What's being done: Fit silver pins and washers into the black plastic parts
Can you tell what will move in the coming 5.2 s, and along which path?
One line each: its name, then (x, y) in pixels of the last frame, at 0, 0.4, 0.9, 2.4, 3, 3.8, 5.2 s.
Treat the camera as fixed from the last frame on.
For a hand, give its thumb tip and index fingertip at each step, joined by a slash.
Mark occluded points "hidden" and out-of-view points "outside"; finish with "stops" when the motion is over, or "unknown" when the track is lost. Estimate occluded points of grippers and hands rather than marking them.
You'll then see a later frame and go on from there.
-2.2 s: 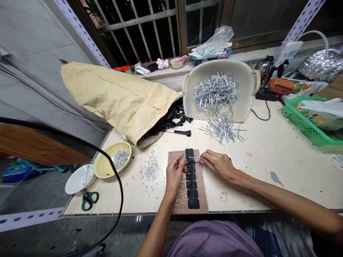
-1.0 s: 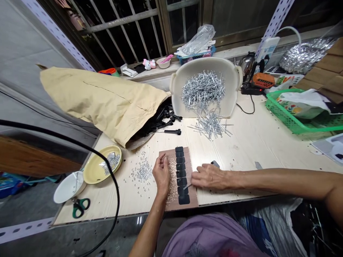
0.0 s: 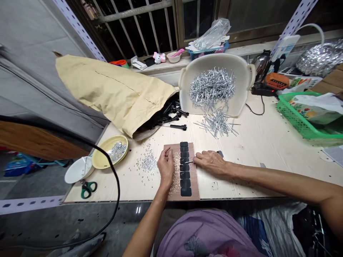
black plastic part with silver pin: (210, 158) (219, 160) (230, 162) stops
black plastic part with silver pin: (178, 127) (178, 127) (178, 127) (184, 146) (193, 149) (206, 154) (210, 152)
left hand: (171, 152)/(171, 148) (171, 153)/(170, 149) (152, 153)/(153, 150) (158, 144)/(161, 144) (165, 148)/(167, 147) (178, 154)/(180, 151) (177, 154)/(179, 152)
right hand: (200, 159)/(198, 162) (207, 166)/(207, 168) (181, 134)/(182, 134) (169, 145)/(165, 143) (175, 148)/(173, 148) (190, 152)/(189, 152) (195, 150)/(194, 151)

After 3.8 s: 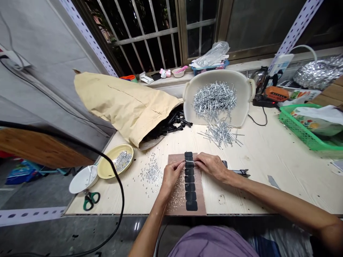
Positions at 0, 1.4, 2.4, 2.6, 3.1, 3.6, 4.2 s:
left hand: (185, 164)/(186, 161) (183, 163)/(185, 162) (190, 161)/(188, 160) (191, 162)/(190, 161) (193, 162)/(191, 163) (194, 161)/(192, 162) (187, 162)/(187, 160)
right hand: (197, 162)/(195, 162) (201, 160)/(200, 161) (199, 164)/(198, 164) (199, 165)/(198, 165) (202, 165)/(200, 168) stops

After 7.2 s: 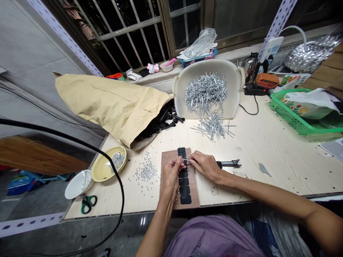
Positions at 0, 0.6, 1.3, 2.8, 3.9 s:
right hand: (191, 160)/(191, 162) (189, 159)/(189, 161) (190, 159)/(191, 161) (193, 159)/(188, 155) (191, 159)/(189, 161)

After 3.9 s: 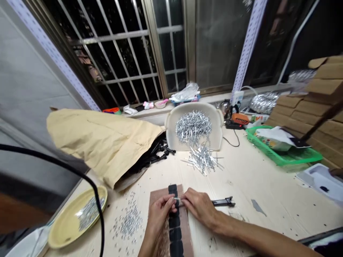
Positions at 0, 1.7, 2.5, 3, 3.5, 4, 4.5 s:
black plastic part with silver pin: (199, 202) (184, 206) (193, 199) (193, 197) (198, 193) (198, 190) (198, 188)
left hand: (176, 197)/(175, 195) (156, 211)/(159, 217) (162, 207)/(164, 209) (167, 207)/(167, 210) unknown
right hand: (185, 200)/(183, 202) (165, 207)/(168, 210) (171, 208)/(174, 209) (176, 205)/(178, 208) (181, 196)/(184, 194) (181, 195)/(186, 193) (185, 194)/(186, 194)

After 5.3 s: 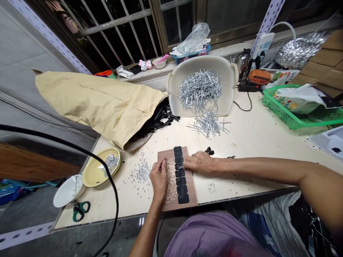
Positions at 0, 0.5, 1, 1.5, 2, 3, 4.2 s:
black plastic part with silver pin: (227, 158) (227, 158) (227, 158) (232, 160) outside hidden hidden
black plastic part with silver pin: (200, 157) (201, 148) (204, 156) (231, 153) outside hidden hidden
bunch of black plastic parts: hidden hidden hidden hidden hidden (156, 123) (155, 136)
left hand: (166, 162)/(167, 158) (166, 163)/(167, 158) (165, 163)/(167, 158) (166, 162)/(167, 158) (167, 162)/(167, 158) (164, 164)/(166, 160) (161, 144)/(163, 141)
right hand: (186, 161)/(189, 163) (187, 157)/(189, 157) (186, 161)/(193, 161) (210, 160)/(213, 154) (329, 195)/(319, 182) (156, 130)/(150, 127) (151, 131)/(150, 128)

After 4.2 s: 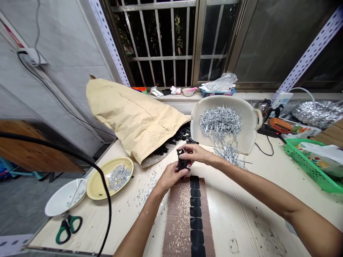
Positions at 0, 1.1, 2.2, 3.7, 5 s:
bunch of black plastic parts: (183, 159) (167, 163) (168, 166) (172, 172) (179, 179)
few silver pins: hidden hidden hidden (214, 155) (199, 167)
left hand: (188, 170)/(188, 166) (176, 163)/(175, 161) (180, 167)/(177, 165) (185, 177)/(181, 169) (187, 186)/(184, 177)
right hand: (181, 154)/(177, 149) (176, 164)/(174, 163) (188, 160)/(187, 162) (212, 156)/(211, 157) (197, 169)/(203, 172)

